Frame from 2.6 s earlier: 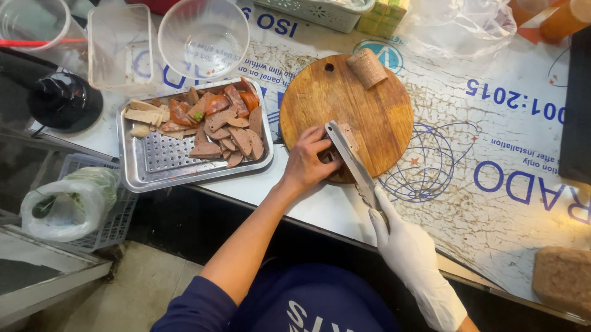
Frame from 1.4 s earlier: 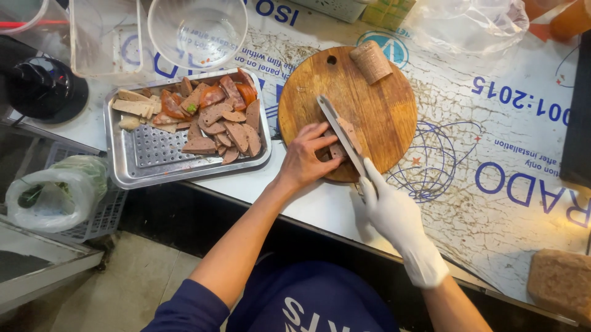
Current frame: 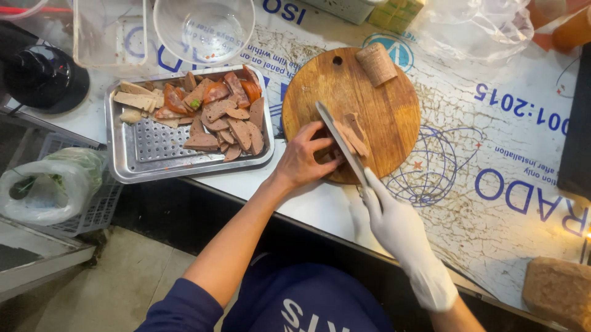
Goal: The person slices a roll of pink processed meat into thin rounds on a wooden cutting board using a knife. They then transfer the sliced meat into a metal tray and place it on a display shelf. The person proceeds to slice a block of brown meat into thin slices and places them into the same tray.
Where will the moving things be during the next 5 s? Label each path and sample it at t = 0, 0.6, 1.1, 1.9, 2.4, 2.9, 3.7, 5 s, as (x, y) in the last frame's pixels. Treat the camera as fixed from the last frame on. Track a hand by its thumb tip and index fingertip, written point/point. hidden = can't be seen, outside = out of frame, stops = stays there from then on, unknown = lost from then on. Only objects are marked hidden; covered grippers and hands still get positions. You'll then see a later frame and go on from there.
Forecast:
kitchen knife with wooden handle: (351, 159) (351, 161) (345, 139) (361, 157) (356, 175) (357, 175) (357, 159) (375, 154)
piece of pink-brown meat roll: (340, 146) (340, 146) (344, 142) (343, 143) (350, 143) (353, 141) (362, 138) (361, 138)
left hand: (339, 160)/(335, 142) (338, 161)/(334, 143) (336, 161)/(334, 142) (336, 161)/(336, 138) (334, 161)/(332, 142) (336, 161)/(333, 140) (335, 164)/(333, 140) (347, 155)/(345, 134)
right hand: (367, 191)/(366, 167) (367, 189)/(364, 169) (360, 172)/(355, 153) (374, 185)/(369, 168) (375, 205)/(370, 187) (371, 199)/(361, 181) (369, 179)/(356, 180) (387, 180)/(377, 170)

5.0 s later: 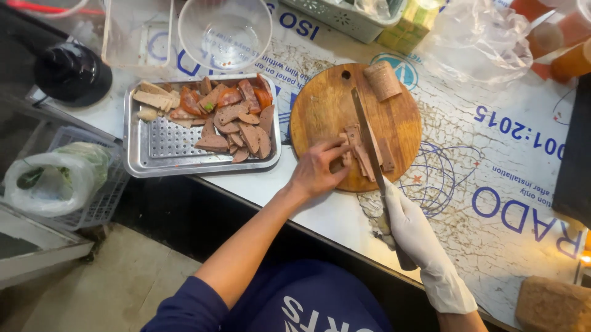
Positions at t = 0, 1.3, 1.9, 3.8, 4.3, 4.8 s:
kitchen knife with wooden handle: (377, 168) (380, 195) (289, 166) (385, 188) (401, 187) (367, 192)
piece of pink-brown meat roll: (364, 152) (363, 151) (237, 129) (221, 135) (233, 138) (233, 138)
cylindrical chunk of meat roll: (382, 81) (382, 81) (382, 81) (382, 81) (355, 144) (344, 152)
left hand: (350, 167)/(349, 148) (378, 146)/(374, 121) (240, 125)/(225, 97) (269, 133)/(270, 118) (359, 161)/(365, 143) (344, 167)/(345, 159)
right hand: (386, 193)/(378, 184) (385, 204)/(377, 208) (299, 180)/(292, 189) (373, 230)/(386, 205) (391, 226)/(406, 190) (371, 230)/(382, 202)

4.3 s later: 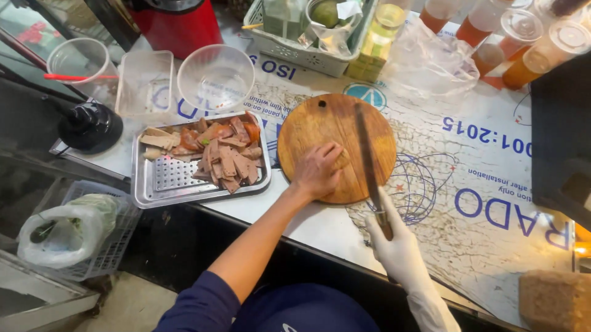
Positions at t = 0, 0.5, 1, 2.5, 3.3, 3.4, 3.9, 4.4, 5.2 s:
kitchen knife with wooden handle: (373, 184) (349, 196) (350, 200) (348, 199) (338, 174) (335, 172) (334, 169) (337, 180) (339, 201)
cylindrical chunk of meat roll: (337, 159) (328, 167) stops
left hand: (340, 171)/(342, 154) (327, 178)/(327, 171) (328, 177)/(330, 164) (328, 177)/(328, 166) (326, 178)/(327, 164) (325, 178)/(327, 164) (323, 177)/(325, 167) (322, 176)/(324, 167) (317, 177)/(322, 167)
right hand: (369, 220)/(379, 188) (355, 230)/(364, 205) (359, 238)/(366, 215) (357, 234)/(362, 212) (348, 200)/(351, 183) (346, 199)/(350, 181) (344, 195)/(346, 179) (346, 205)/(347, 189) (351, 233)/(356, 216)

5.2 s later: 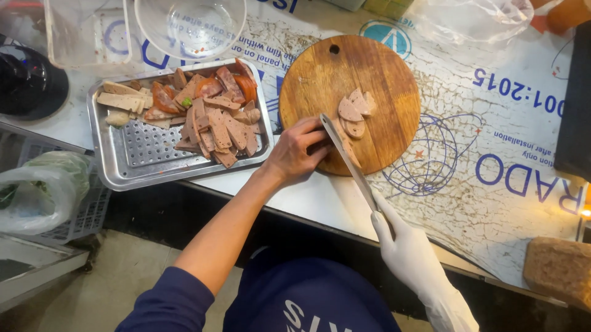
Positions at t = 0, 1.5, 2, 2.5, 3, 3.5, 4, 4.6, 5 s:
kitchen knife with wooden handle: (358, 178) (346, 165) (340, 160) (336, 142) (350, 180) (347, 158) (348, 174) (365, 146) (370, 187)
cylindrical chunk of meat roll: (338, 132) (338, 133) (336, 132) (341, 131) (344, 132) (348, 125) (348, 125) (345, 126) (354, 118)
left hand: (329, 147)/(336, 135) (327, 150)/(327, 139) (324, 151)/(324, 141) (323, 153)/(324, 137) (323, 153)/(323, 138) (323, 155)/(322, 142) (323, 153)/(323, 141) (320, 114)/(315, 90) (349, 121)/(354, 116)
right hand: (375, 217)/(376, 194) (361, 199)/(359, 176) (357, 195)/(352, 171) (356, 173)/(348, 154) (372, 216)/(366, 196) (366, 188)/(351, 179) (368, 209)/(357, 196) (365, 191)/(373, 159) (386, 234)/(387, 192)

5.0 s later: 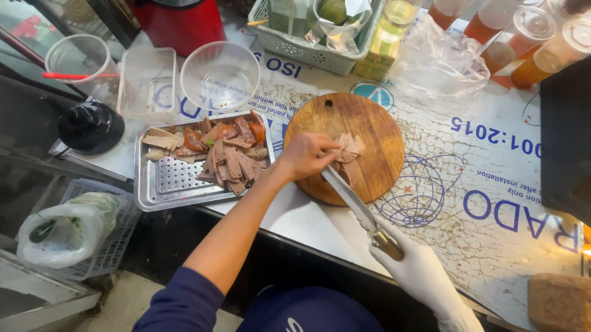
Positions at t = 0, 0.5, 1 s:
kitchen knife with wooden handle: (358, 210) (378, 192) (315, 186)
cylindrical chunk of meat roll: (344, 153) (356, 155) (288, 151)
left hand: (339, 155)/(343, 151) (376, 151)/(358, 128) (293, 137)/(295, 128)
right hand: (373, 252)/(374, 215) (387, 210)/(376, 198) (322, 198)/(309, 190)

